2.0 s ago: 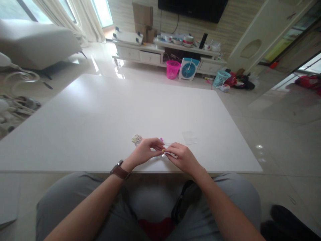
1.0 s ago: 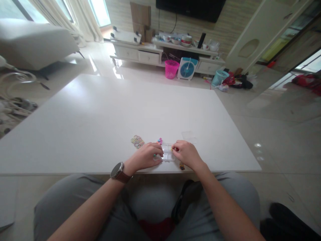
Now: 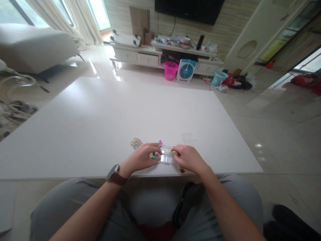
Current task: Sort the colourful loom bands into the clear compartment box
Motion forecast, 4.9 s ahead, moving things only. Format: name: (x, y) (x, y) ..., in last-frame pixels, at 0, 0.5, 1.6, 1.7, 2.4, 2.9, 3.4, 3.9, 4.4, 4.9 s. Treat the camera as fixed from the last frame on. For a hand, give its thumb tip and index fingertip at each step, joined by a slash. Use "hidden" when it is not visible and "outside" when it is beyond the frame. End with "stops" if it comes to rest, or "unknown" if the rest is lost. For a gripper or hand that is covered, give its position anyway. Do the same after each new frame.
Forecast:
pink loom band bundle: (156, 154) hidden (155, 154) (154, 154) (161, 151) (165, 153) (172, 149) stops
left hand: (160, 158)/(162, 158) (160, 159)/(162, 161) (155, 156)/(157, 158) (155, 155)/(156, 158) (161, 154)/(162, 154) (164, 156)/(165, 153) (164, 163)/(166, 162) stops
right hand: (175, 154)/(171, 154) (175, 155)/(171, 154) (174, 154)/(172, 155) (173, 154)/(172, 155) (167, 156)/(165, 154) (166, 156)/(166, 158) (172, 149)/(172, 151) stops

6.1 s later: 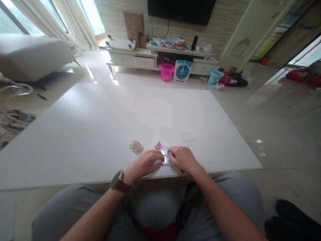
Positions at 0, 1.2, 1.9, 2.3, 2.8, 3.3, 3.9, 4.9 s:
lime green loom band bundle: hidden (150, 159) (151, 158) (158, 157) (162, 156) (172, 152) stops
left hand: (162, 163)/(166, 164) (147, 160)/(150, 160) (148, 161)/(150, 164) (158, 160)/(158, 158) (161, 159)/(162, 157) (157, 159)/(163, 159) (158, 162)/(163, 163) (152, 156)/(156, 156)
right hand: (172, 153)/(169, 154) (175, 150)/(174, 152) (176, 150)/(174, 152) (164, 161)/(161, 160) (164, 160)/(162, 161) (172, 150)/(172, 153) (171, 151)/(170, 153) (175, 151)/(175, 154)

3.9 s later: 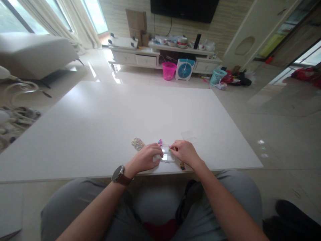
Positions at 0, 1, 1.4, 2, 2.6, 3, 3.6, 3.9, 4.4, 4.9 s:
green loom band bundle: (152, 154) (152, 154) (152, 154) (153, 154) (154, 155) (159, 154) (172, 147) (171, 150) stops
blue loom band bundle: (152, 151) (152, 151) (152, 151) (153, 152) (153, 153) (157, 153) (160, 153) hidden hidden hidden
left hand: (159, 159)/(164, 160) (153, 153)/(157, 153) (151, 154)/(155, 154) (150, 154)/(155, 155) (153, 156)/(156, 157) (159, 155)/(160, 157) (161, 154)/(162, 152) stops
right hand: (172, 149)/(171, 151) (176, 149)/(175, 152) (176, 151)/(175, 155) (176, 151)/(174, 153) (175, 151)/(174, 154) (164, 155)/(164, 153) (172, 149)/(172, 149) (173, 150)/(171, 151) (175, 150)/(172, 151) (176, 151)/(172, 153)

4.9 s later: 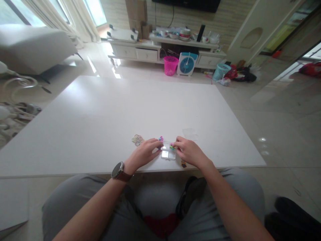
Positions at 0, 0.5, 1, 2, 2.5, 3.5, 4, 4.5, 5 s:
small red loom piece: hidden hidden hidden hidden (159, 143) (157, 144) (165, 150) stops
left hand: (161, 150)/(163, 149) (165, 151)/(169, 147) (162, 151)/(165, 152) (161, 155)/(163, 154) (155, 144)/(158, 144) (157, 144)/(158, 145) (165, 152)/(167, 152) (164, 154)/(165, 153) (156, 149)/(161, 148)
right hand: (177, 148)/(173, 150) (166, 150)/(166, 151) (172, 148)/(170, 149) (177, 147)/(173, 148) (175, 157)/(175, 159) (177, 155)/(176, 158) (175, 153)/(176, 156) (171, 154)/(169, 152) (170, 154)/(167, 152)

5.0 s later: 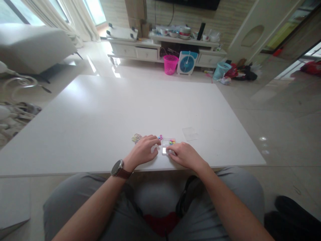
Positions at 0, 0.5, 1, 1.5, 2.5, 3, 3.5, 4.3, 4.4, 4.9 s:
small orange loom piece: (159, 143) (158, 144) (167, 149) (167, 151) hidden hidden hidden hidden hidden hidden
left hand: (156, 148)/(161, 147) (158, 145)/(160, 148) (165, 152)/(169, 151) (162, 154)/(165, 150) stops

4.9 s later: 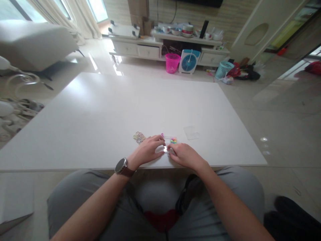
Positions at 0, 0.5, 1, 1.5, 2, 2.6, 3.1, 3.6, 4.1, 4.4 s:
left hand: (164, 152)/(166, 148) (164, 151)/(166, 148) (164, 151)/(166, 148) (164, 151)/(166, 148) (164, 151)/(166, 148) (164, 151)/(166, 147) (164, 151)/(166, 147) (155, 145)/(162, 140) (158, 143)/(160, 144) (160, 144)/(161, 145)

